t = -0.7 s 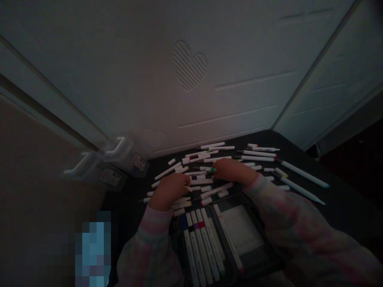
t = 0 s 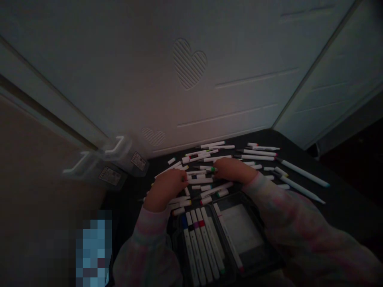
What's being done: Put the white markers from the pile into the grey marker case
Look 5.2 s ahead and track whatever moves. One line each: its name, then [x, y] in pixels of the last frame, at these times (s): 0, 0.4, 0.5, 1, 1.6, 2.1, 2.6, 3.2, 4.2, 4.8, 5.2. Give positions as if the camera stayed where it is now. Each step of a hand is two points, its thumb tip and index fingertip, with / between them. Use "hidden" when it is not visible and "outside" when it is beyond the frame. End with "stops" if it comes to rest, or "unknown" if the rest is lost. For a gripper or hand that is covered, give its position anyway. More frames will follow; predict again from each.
white marker with green band: [218, 169] [218, 169] [218, 170] [218, 170] [218, 171] [219, 170] [220, 169] [236, 158] [225, 168] [223, 159] [217, 165]
white marker cap with green end: hidden hidden hidden [179, 171] [178, 172] [178, 170] [177, 170] [213, 163] [207, 170] [200, 162] [175, 157]
left hand: [187, 183]/[185, 186] [184, 181]/[184, 184] [185, 181]/[184, 183] [180, 175]/[180, 176] [178, 174]/[181, 175] [179, 174]/[181, 176] [179, 173]/[179, 176] [209, 177]/[203, 153] [207, 177]/[213, 156] [200, 169]/[193, 165] [164, 150]/[171, 152]
right hand: [215, 174]/[216, 172] [216, 174]/[217, 172] [216, 174]/[217, 173] [215, 175]/[217, 172] [217, 175]/[218, 172] [217, 175]/[218, 171] [217, 173]/[218, 172] [212, 165]/[211, 167] [204, 177]/[204, 170] [215, 155]/[200, 156] [210, 163]/[201, 170]

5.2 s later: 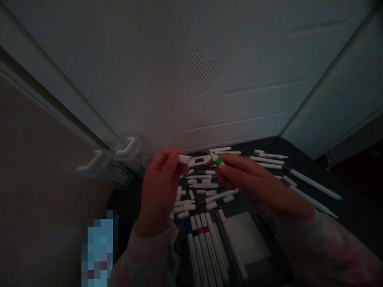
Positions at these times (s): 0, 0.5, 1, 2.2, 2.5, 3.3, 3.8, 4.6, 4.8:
white marker with green band: [226, 170] [219, 178] [218, 175] [228, 175] [236, 177] [248, 201] [248, 201] [256, 222] [256, 222]
white marker cap with green end: [186, 160] [183, 161] [196, 166] [213, 179] [225, 184] [243, 218] [245, 222] [261, 253] [261, 254]
left hand: [176, 153]/[182, 155] [176, 152]/[182, 156] [187, 159]/[189, 158] [203, 177]/[203, 174] [220, 184]/[213, 162] [244, 245]/[239, 171] [244, 246]/[241, 172] outside/[246, 179] outside/[230, 171]
right hand: [220, 168]/[210, 175] [216, 182]/[196, 171] [213, 178]/[203, 177] [211, 188]/[206, 178] [218, 208]/[225, 188] [231, 254]/[243, 211] [230, 257]/[242, 213] [234, 209]/[250, 222] [235, 209]/[250, 220]

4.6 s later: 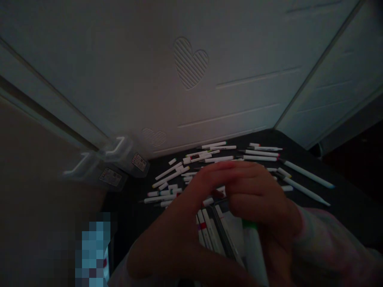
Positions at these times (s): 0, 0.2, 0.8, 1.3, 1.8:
white marker with green band: [248, 221] [249, 221] [244, 212] [247, 209] [244, 208]
white marker cap with green end: [254, 254] [254, 256] [247, 239] [252, 235] [246, 231]
left hand: outside/[239, 175] outside/[221, 168] [241, 274]/[214, 164] [255, 268]/[227, 166] [247, 257]/[221, 165]
right hand: [225, 209]/[244, 220] [226, 209]/[243, 218] [240, 286]/[245, 217] outside/[244, 215] [245, 276]/[234, 213]

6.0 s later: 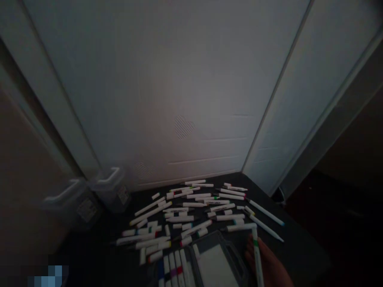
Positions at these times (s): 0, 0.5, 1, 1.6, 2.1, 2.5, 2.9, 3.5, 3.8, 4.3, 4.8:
white marker with green band: [258, 259] [246, 264] [199, 253] [202, 276] [202, 279] [200, 282] [197, 280] [198, 280] [201, 286] stops
white marker cap with green end: [254, 234] [245, 230] [197, 219] [194, 238] [193, 241] [193, 243] [192, 243] [193, 245] [192, 250] [193, 255] [194, 254]
right hand: [255, 242]/[254, 239] [245, 236]/[241, 223] [198, 219]/[195, 214] [193, 234]/[191, 233] [192, 237]/[188, 235] [192, 238]/[187, 236] [193, 240]/[189, 237] [193, 242]/[190, 238] [191, 246]/[191, 241] [190, 247]/[192, 250] [191, 249]/[189, 249]

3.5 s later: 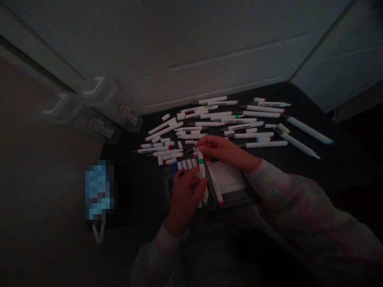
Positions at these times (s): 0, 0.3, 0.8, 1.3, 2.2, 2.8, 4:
white marker with green band: [203, 176] [205, 180] [206, 183] [206, 181] [206, 182] [206, 185] [206, 185]
white marker cap with green end: [200, 154] [199, 158] [201, 161] [201, 160] [201, 160] [200, 162] [199, 163]
left hand: [205, 179]/[202, 171] [207, 183]/[200, 161] [206, 182]/[203, 166] [211, 186]/[204, 164] [204, 183]/[203, 166] [206, 182]/[204, 168] [211, 204]/[205, 177]
right hand: [199, 151]/[197, 149] [198, 155]/[199, 152] [197, 155]/[200, 158] [198, 157]/[197, 157] [204, 156]/[195, 156] [202, 154]/[197, 154] [201, 156]/[196, 157]

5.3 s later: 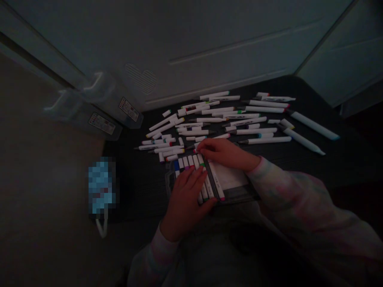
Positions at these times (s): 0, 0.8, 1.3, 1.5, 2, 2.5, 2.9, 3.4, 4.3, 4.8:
left hand: [213, 199]/[206, 173] [212, 190]/[210, 175] [211, 191]/[206, 176] [208, 190]/[202, 175] [199, 188]/[193, 178] [187, 184]/[183, 174] [177, 182]/[179, 182] [217, 187]/[207, 168] [216, 211]/[201, 171] [199, 203]/[201, 175]
right hand: [202, 153]/[197, 153] [217, 132]/[213, 132] [217, 132]/[214, 132] [217, 132]/[214, 132] [215, 133]/[212, 133] [215, 134]/[212, 134] [215, 134]/[213, 134] [218, 131]/[215, 131] [213, 137]/[210, 136] [215, 134]/[211, 133]

